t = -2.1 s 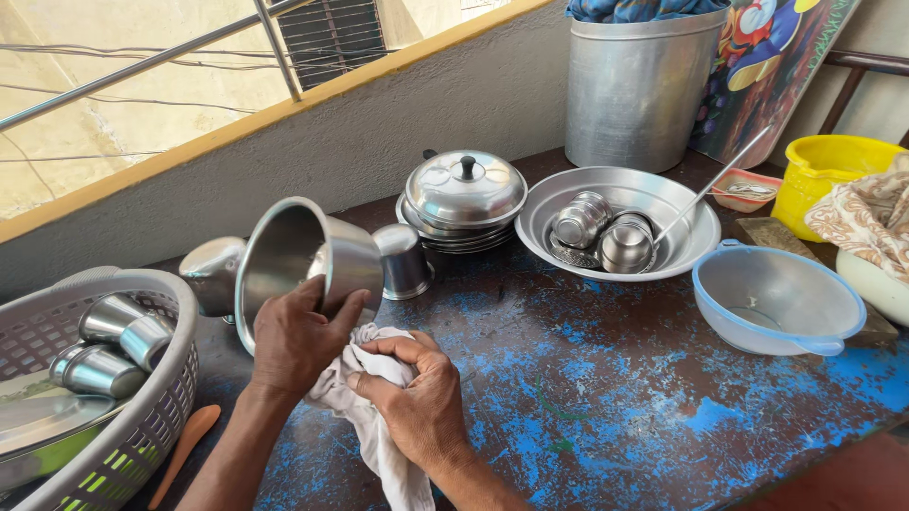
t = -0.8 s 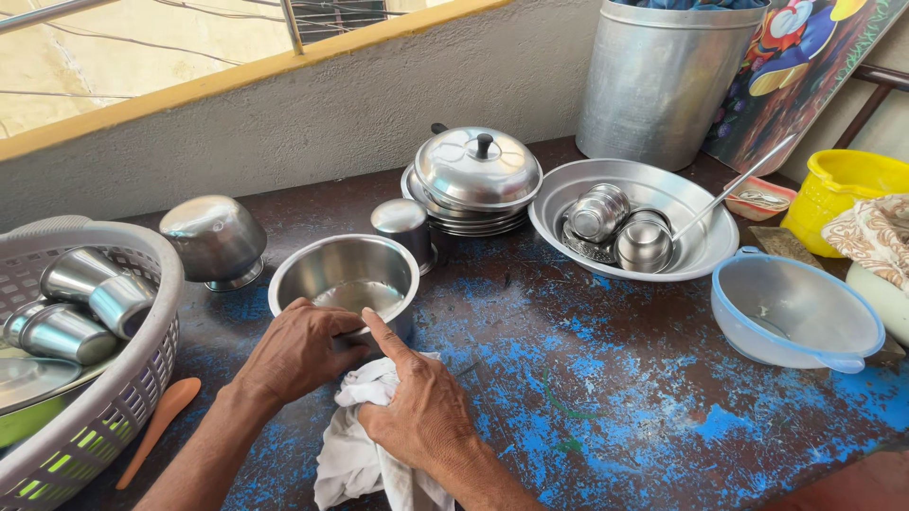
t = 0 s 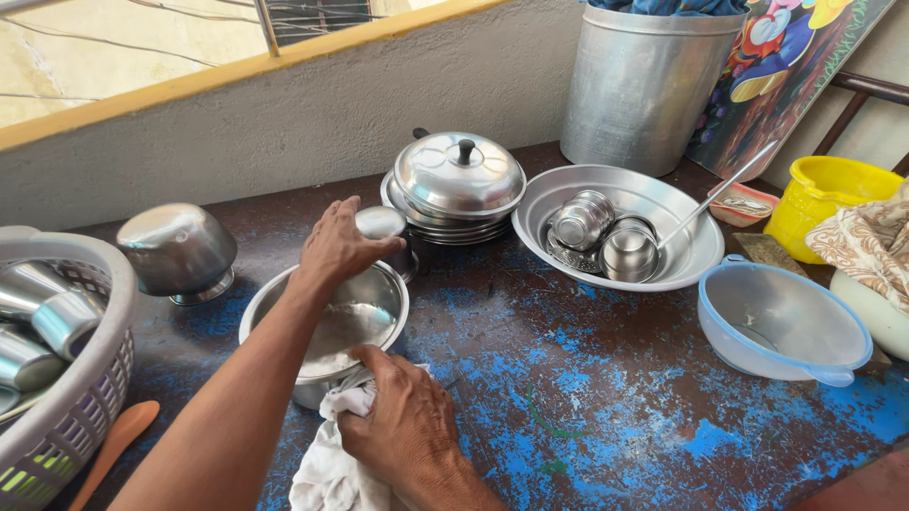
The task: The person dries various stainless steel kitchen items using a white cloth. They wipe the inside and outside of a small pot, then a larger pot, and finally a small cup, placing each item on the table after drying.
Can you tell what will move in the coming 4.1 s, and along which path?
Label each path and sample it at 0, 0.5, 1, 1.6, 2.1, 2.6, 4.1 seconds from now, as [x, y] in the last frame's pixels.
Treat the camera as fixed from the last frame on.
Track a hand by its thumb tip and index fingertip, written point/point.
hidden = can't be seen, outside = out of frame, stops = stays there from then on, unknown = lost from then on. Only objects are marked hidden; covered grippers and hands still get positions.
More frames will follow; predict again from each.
wide steel pot: [334, 326] [339, 323] [317, 341] [324, 327] [313, 330] [303, 310] [301, 248]
white cloth: [338, 457] [350, 474] [342, 473] [345, 484] [356, 490] [335, 471] [101, 489]
tall rimmed steel canister: [386, 237] [385, 239] [306, 236] [321, 329] [306, 229] stops
left hand: [403, 249]/[355, 197] [407, 245]/[358, 203] [311, 241]/[258, 179] [345, 346]/[306, 286] [341, 408]/[314, 328] [310, 368]/[285, 350] [43, 329]/[48, 307]
right hand: [347, 417]/[362, 350] [348, 415]/[360, 349] [339, 426]/[354, 342] [333, 423]/[358, 343] [346, 418]/[371, 318] [329, 413]/[383, 298] [133, 369]/[130, 330]

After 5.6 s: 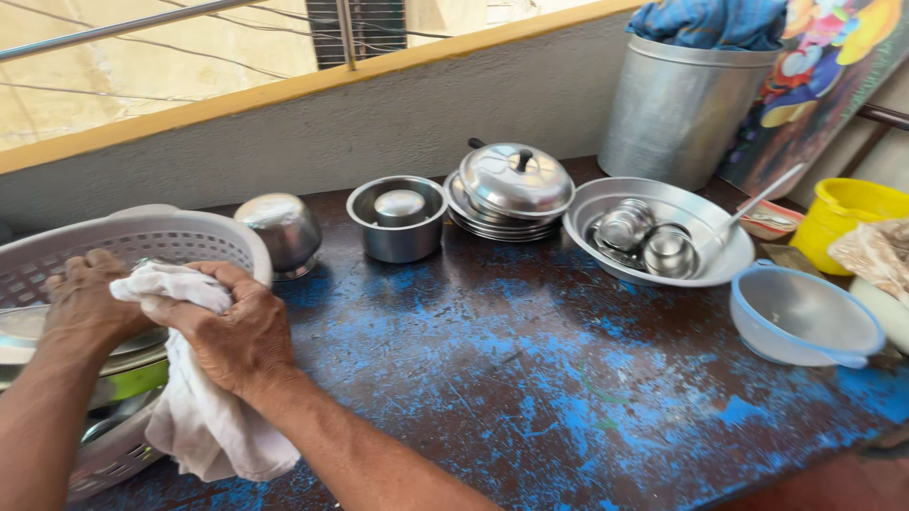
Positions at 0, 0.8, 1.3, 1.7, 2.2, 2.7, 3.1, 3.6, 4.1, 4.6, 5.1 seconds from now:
white cloth: [199, 383] [465, 400] [442, 447] [431, 447] [427, 443] [435, 439] [449, 419] [534, 381] [512, 408] [525, 416] [535, 415]
small steel cup: hidden [403, 365] [358, 356] [377, 344] [365, 339] [326, 319] [380, 348] [432, 367] [427, 362] [455, 377] [452, 370]
stacked small steel cups: hidden hidden [387, 369] [392, 365] [378, 366] [364, 353] stops
left hand: [181, 301]/[137, 269] [382, 347]/[404, 344] [376, 346]/[385, 353] [407, 361]/[373, 336] [398, 356]/[361, 346] [366, 318]/[346, 315] [368, 330]/[387, 333] [394, 333]/[438, 339] [411, 337]/[422, 344] [456, 353]/[449, 362] [437, 337]/[449, 368]
right hand: [151, 305]/[177, 280] [466, 319]/[456, 303] [414, 397]/[409, 337] [424, 384]/[430, 339] [421, 382]/[431, 341] [439, 340]/[451, 325] [471, 328]/[481, 321] [591, 289]/[580, 290] [521, 315]/[511, 326] [441, 410]/[445, 422] [447, 400]/[437, 395]

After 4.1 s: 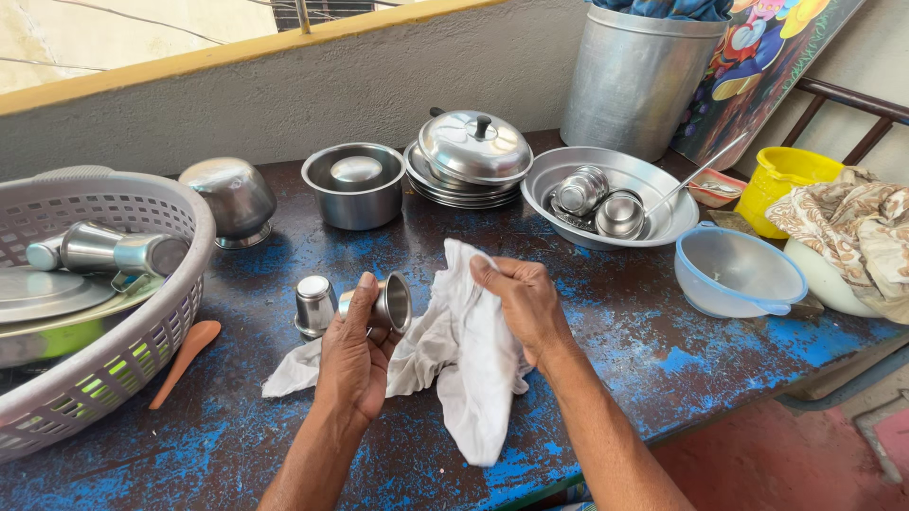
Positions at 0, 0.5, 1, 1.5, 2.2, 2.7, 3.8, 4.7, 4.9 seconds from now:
white cloth: [462, 348] [474, 355] [480, 349] [491, 342] [478, 320] [480, 328] [487, 336] [452, 318] [455, 304]
small steel cup: [379, 304] [405, 319] [404, 316] [419, 302] [377, 307] [381, 318] [391, 309] [370, 295] [386, 309]
left hand: [364, 282]/[376, 290] [409, 298]/[403, 308] [392, 286]/[405, 316] [390, 282]/[396, 296] [364, 268]/[387, 292] [372, 296]/[385, 332] [398, 289]/[385, 302] [351, 279]/[374, 300] [368, 282]/[389, 313]
right hand: [471, 260]/[463, 273] [393, 349]/[399, 363] [396, 335]/[388, 334] [433, 293]/[417, 313] [399, 313]/[388, 316] [411, 319]/[397, 326] [428, 292]/[406, 307] [484, 267]/[452, 275] [504, 256]/[466, 262]

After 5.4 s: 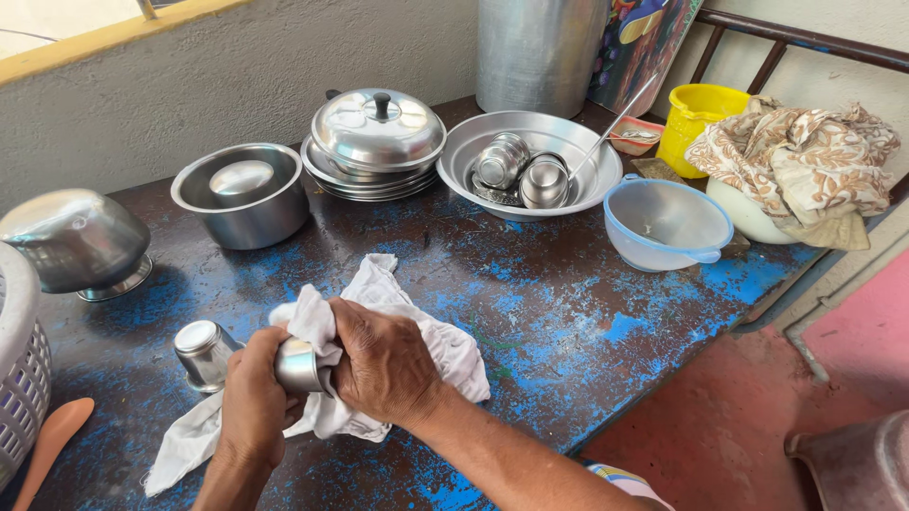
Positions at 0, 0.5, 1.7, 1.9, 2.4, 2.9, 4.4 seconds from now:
white cloth: [391, 341] [343, 397] [350, 418] [315, 432] [321, 435] [320, 431] [308, 426]
small steel cup: [303, 365] [298, 395] [299, 378] [289, 372] [279, 360] [286, 352] [304, 362]
left hand: [271, 331]/[301, 357] [285, 348]/[310, 393] [247, 346]/[270, 345] [265, 337]/[289, 352] [243, 320]/[281, 331] [250, 313]/[282, 337] [266, 313]/[306, 329]
right hand: [329, 344]/[326, 322] [330, 352]/[284, 324] [303, 356]/[294, 355] [321, 354]/[302, 316] [315, 335]/[306, 301] [317, 333]/[307, 297] [300, 465]/[282, 359]

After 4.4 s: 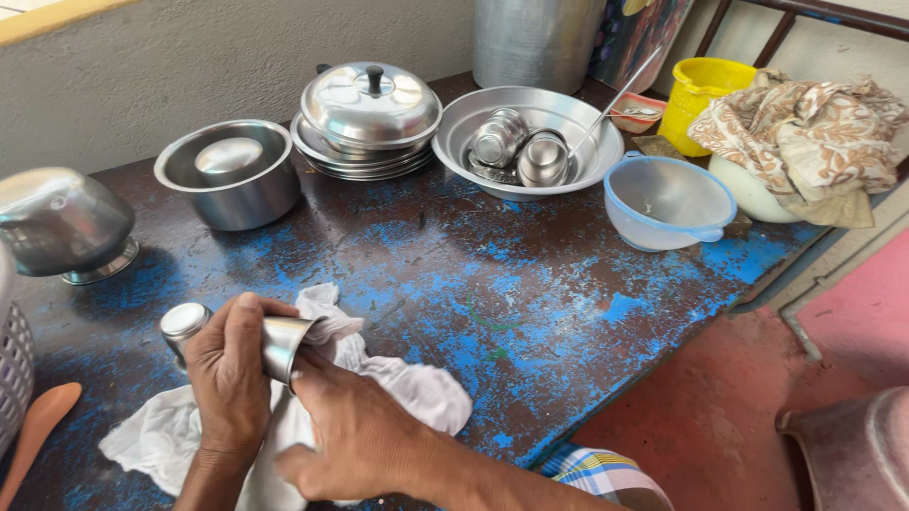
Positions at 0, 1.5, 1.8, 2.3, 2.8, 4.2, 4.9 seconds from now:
white cloth: [291, 412] [328, 460] [334, 456] [341, 465] [369, 373] [339, 406] [339, 406]
small steel cup: [287, 346] [270, 351] [273, 336] [303, 340] [278, 339] [270, 301] [372, 260]
left hand: [244, 296]/[289, 313] [254, 291]/[283, 320] [224, 304]/[268, 315] [267, 288]/[284, 313] [251, 315]/[274, 323] [232, 311]/[272, 298] [284, 334]/[282, 334]
right hand: [284, 451]/[261, 344] [314, 391]/[276, 360] [290, 398]/[259, 353] [296, 399]/[268, 353] [343, 308]/[322, 253] [300, 330]/[316, 286] [371, 254]/[374, 234]

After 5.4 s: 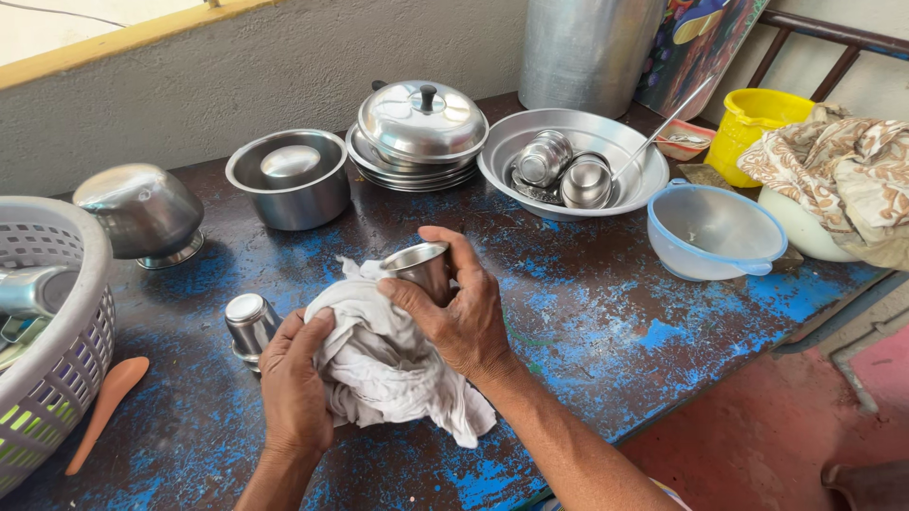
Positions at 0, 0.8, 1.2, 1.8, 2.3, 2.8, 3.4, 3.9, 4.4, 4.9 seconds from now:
white cloth: [384, 355] [404, 394] [394, 390] [413, 387] [411, 412] [410, 412] [409, 408] [406, 407] [402, 398] [388, 385]
small steel cup: [420, 273] [412, 321] [402, 321] [401, 299] [414, 319] [408, 331] [412, 324] [403, 324] [397, 318] [391, 305]
left hand: [325, 316]/[343, 307] [367, 325]/[383, 315] [349, 311]/[370, 309] [358, 315]/[375, 301] [379, 315]/[382, 329] [404, 334]/[400, 334] [398, 318]/[388, 340] [391, 323]/[387, 333] [378, 311]/[377, 326] [342, 293]/[351, 307]
right hand: [385, 289]/[426, 234] [424, 279]/[364, 311] [381, 295]/[387, 269] [429, 258]/[376, 266] [401, 374]/[419, 245] [395, 380]/[400, 280] [395, 377]/[415, 270] [395, 392]/[398, 319] [380, 376]/[388, 294] [387, 341]/[423, 240]

